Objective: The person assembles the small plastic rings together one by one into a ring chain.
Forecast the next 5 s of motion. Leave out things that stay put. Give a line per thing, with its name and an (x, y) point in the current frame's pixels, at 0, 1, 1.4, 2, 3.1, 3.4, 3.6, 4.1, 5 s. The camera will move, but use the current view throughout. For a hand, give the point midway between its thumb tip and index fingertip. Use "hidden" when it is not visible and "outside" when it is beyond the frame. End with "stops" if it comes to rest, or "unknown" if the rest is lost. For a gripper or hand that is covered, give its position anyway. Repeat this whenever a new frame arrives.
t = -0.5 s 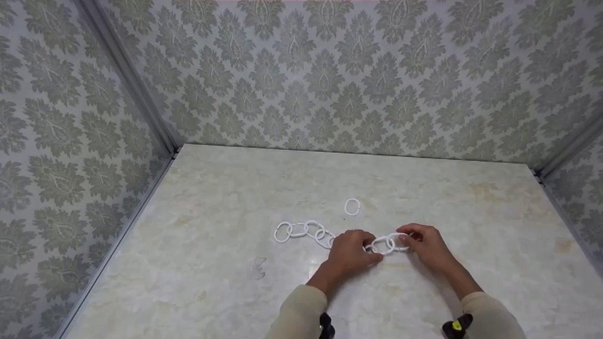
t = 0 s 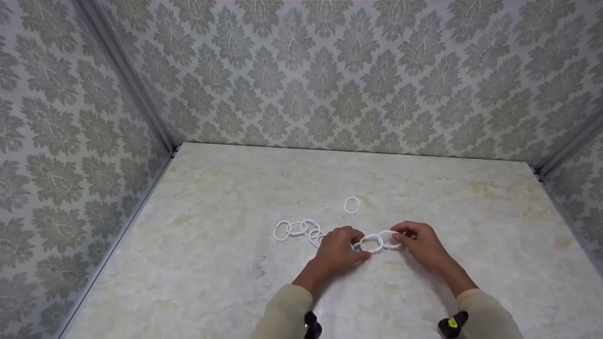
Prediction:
white plastic ring chain: (318, 238) (295, 244) stops
small white plastic ring: (351, 204) (351, 204) (351, 204) (351, 204) (366, 214) (373, 221) (374, 223) (381, 239) (369, 236)
left hand: (361, 245) (342, 233) (349, 234) (347, 236) (346, 235) (344, 233) stops
right hand: (386, 231) (359, 233) (357, 231) (365, 209) (360, 213) (367, 219) (371, 221) (373, 232) (369, 236)

